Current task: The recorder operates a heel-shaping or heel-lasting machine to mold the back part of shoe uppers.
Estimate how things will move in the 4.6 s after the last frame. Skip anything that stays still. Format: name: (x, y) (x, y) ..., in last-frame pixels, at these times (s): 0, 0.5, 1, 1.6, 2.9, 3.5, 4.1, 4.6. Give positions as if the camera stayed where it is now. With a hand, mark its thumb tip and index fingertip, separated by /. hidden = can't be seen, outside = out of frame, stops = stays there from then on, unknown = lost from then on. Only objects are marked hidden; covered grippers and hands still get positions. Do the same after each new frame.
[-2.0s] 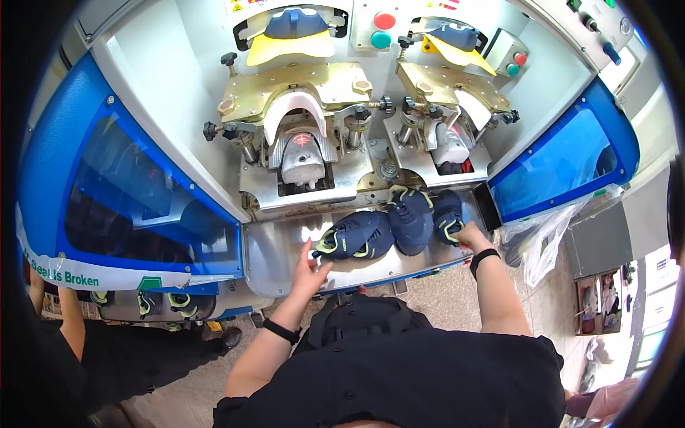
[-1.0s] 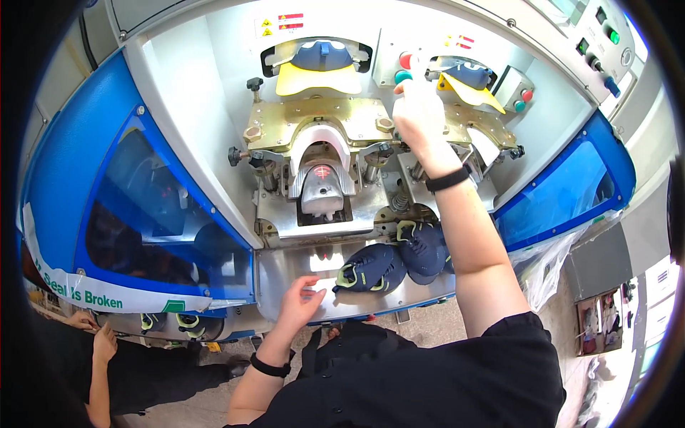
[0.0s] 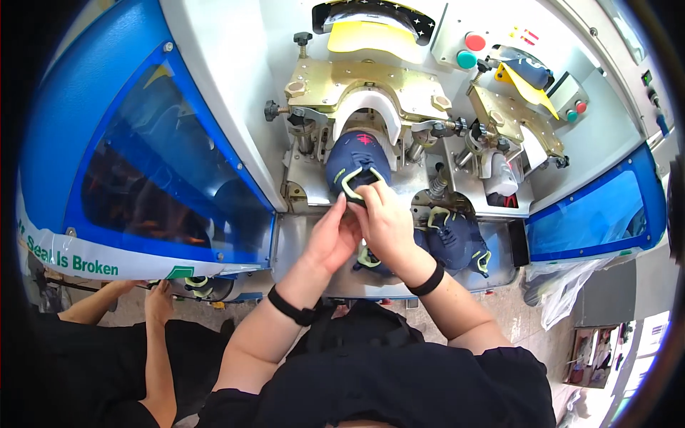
navy shoe upper with lime lining: hidden hidden hidden hidden (409, 216) (368, 20) (375, 28) (374, 18)
left hand: (339, 198)/(358, 197) (337, 197)/(354, 188) (337, 195)/(355, 191) (335, 196)/(352, 194) (357, 264)/(385, 235) (299, 257)/(329, 253) (309, 244)/(336, 244) (296, 249)/(321, 249)
right hand: (354, 210)/(362, 195) (338, 190)/(341, 168) (339, 185)/(341, 166) (335, 191)/(342, 168) (453, 279)/(450, 271) (367, 30)/(383, 11) (384, 35)/(391, 21) (429, 81)/(435, 68)

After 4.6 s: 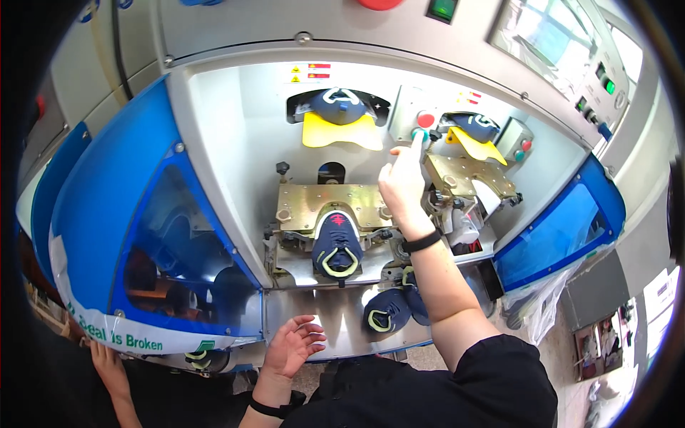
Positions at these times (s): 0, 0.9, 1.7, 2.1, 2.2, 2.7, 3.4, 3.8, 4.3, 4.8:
navy shoe upper with lime lining: (475, 126) (496, 171) (468, 226) (465, 226) (465, 226) (463, 227) (463, 227) stops
navy shoe upper with lime lining: (453, 298) (453, 298) (453, 298) (453, 298) (453, 298) (453, 298) (453, 298) (451, 293) (510, 238) (469, 124)
left hand: (291, 320)/(313, 318) (440, 306)/(451, 306) (452, 247)/(458, 247) (458, 249)/(460, 250) (459, 248)/(461, 250) (457, 249)/(458, 253) (454, 247)/(455, 253) (445, 307)/(442, 299) (437, 321)/(433, 307) (426, 332)/(417, 321)
right hand: (388, 162)/(393, 149) (493, 192)/(497, 186) (468, 244)/(468, 226) (468, 244)/(467, 229) (469, 244)/(466, 230) (466, 246)/(465, 230) (461, 248)/(459, 230) (460, 316)/(466, 306) (531, 262)/(541, 248) (490, 130)/(495, 119)

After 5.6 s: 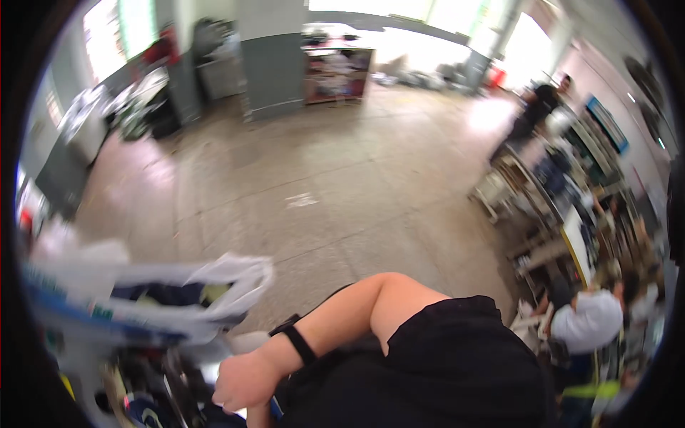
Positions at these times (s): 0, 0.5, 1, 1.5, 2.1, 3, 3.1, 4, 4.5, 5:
translucent plastic bag: (177, 294) (177, 294) (177, 294) (177, 294) (177, 294) (177, 294) (177, 294) (177, 294) (177, 294) (151, 282)
left hand: (257, 354)/(255, 354) (385, 251)/(378, 258) (419, 259)/(413, 264) (433, 275)/(426, 277) (416, 223)/(417, 224) (315, 183)/(334, 175) (275, 212)/(295, 198) (240, 426)/(243, 401) (220, 372)/(220, 363) (221, 315)/(190, 293)
right hand: (247, 406)/(239, 397) (535, 218)/(549, 219) (431, 300)/(426, 299) (425, 311)/(421, 310) (472, 279)/(463, 278) (571, 224)/(561, 205) (580, 244)/(581, 224) (243, 326)/(237, 342) (251, 184)/(246, 208) (201, 292)/(212, 295)

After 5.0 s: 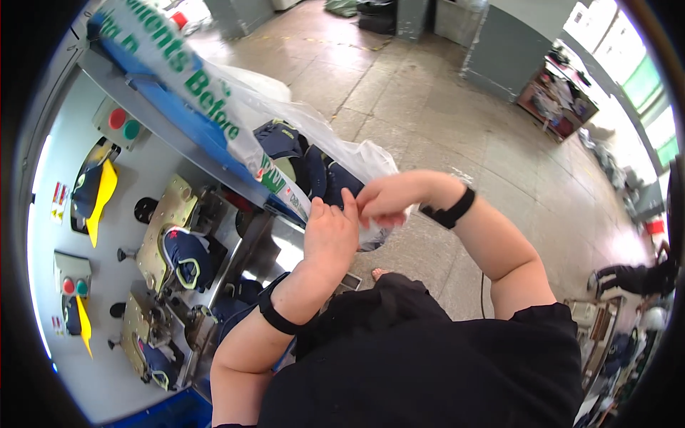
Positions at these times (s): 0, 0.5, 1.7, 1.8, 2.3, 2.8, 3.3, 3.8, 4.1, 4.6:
navy shoe upper with lime lining: (159, 365) (159, 365) (159, 365) (159, 365) (159, 365) (155, 361) (209, 388) outside (218, 385) (210, 348)
navy shoe upper with lime lining: hidden hidden (260, 394) (207, 395) stops
navy shoe upper with lime lining: (337, 184) (331, 204) (336, 329) (266, 365) (239, 407) (220, 385) (223, 388) (255, 426) (237, 377) (206, 352)
translucent plastic bag: (316, 160) (270, 155) (374, 181) stops
left hand: (355, 240)/(347, 201) (397, 263)/(379, 251) (332, 376)/(320, 318) (279, 381)/(264, 356) (237, 422)/(236, 399) (211, 386)/(224, 391) (217, 399)/(219, 392) outside (215, 397)/(216, 385) (233, 354)/(213, 347)
right hand: (363, 212)/(369, 222) (332, 187)/(302, 194) (333, 342)/(288, 333) (303, 338)/(270, 323) (239, 383)/(230, 380) (182, 373)/(171, 371) (243, 391)/(230, 399) (238, 403)/(225, 403) (228, 378)/(219, 364) (211, 365)/(191, 351)

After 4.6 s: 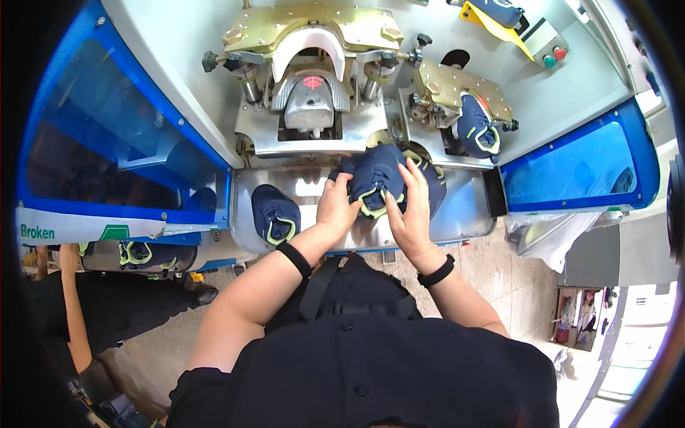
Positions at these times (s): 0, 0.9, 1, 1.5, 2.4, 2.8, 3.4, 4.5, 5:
navy shoe upper with lime lining: (377, 179) (384, 170) (384, 170) (384, 170) (384, 170) (384, 170) (387, 158) outside outside
navy shoe upper with lime lining: (477, 127) (477, 127) (477, 127) (477, 127) (477, 127) (477, 127) (477, 127) hidden (477, 158)
navy shoe upper with lime lining: hidden (295, 116) (298, 114) (302, 94) (309, 100) (309, 112) stops
navy shoe upper with lime lining: (348, 173) hidden hidden hidden hidden hidden hidden (375, 176) (375, 176)
left hand: (358, 204)/(348, 177) (282, 162)/(308, 156) (285, 156)/(308, 152) (290, 143)/(307, 139) (286, 149)/(298, 142) (281, 143)/(299, 146) (284, 144)/(301, 146) (282, 154)/(297, 153) (418, 200)/(413, 194)
right hand: (389, 193)/(404, 163) (298, 169)/(307, 153) (299, 166)/(308, 150) (287, 140)/(287, 115) (284, 152)/(287, 118) (338, 190)/(346, 178) (408, 217)/(423, 200) (485, 86)/(488, 80) (475, 205)/(485, 192)

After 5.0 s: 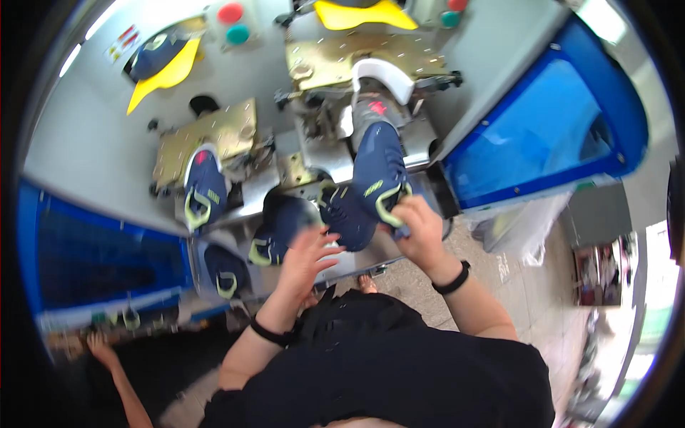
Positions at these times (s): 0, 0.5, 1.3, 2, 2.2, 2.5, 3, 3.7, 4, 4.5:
navy shoe upper with lime lining: (381, 173) (231, 292) (203, 258) (205, 267) stops
navy shoe upper with lime lining: outside outside outside (380, 140) (373, 131) (369, 131) (367, 126) (363, 122) (365, 127) (372, 131)
left hand: (321, 239)/(323, 230) (238, 306)/(244, 297) (222, 288)/(211, 264) (361, 183)/(371, 181) (372, 156)/(378, 160) (370, 154)/(373, 160) (368, 155)/(373, 162) (366, 153)/(375, 167) (355, 160)/(359, 170) (322, 233)/(313, 218)
right hand: (389, 227)/(393, 212) (394, 254)/(393, 249) (376, 9)/outside (391, 180)/(395, 172) (387, 167)/(390, 161) (386, 164)/(391, 158) (379, 153)/(382, 125) (369, 147)/(365, 133) (377, 149)/(371, 134) (359, 233)/(358, 222)

